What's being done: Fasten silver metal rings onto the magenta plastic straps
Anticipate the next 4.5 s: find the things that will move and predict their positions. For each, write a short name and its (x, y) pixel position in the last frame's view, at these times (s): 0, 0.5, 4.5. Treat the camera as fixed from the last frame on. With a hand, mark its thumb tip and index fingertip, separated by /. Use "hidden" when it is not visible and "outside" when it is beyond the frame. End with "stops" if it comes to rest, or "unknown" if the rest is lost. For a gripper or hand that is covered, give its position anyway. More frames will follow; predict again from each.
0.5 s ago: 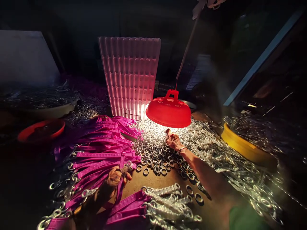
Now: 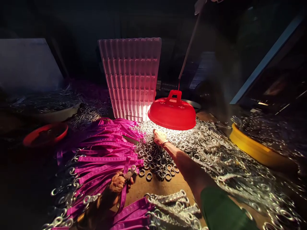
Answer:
magenta plastic strap: hidden (131, 183) outside

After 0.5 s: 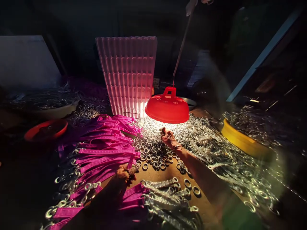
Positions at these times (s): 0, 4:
magenta plastic strap: (128, 170) outside
left hand: (137, 165)/(138, 170) (145, 218)/outside
right hand: (162, 135)/(159, 132) outside/(141, 217)

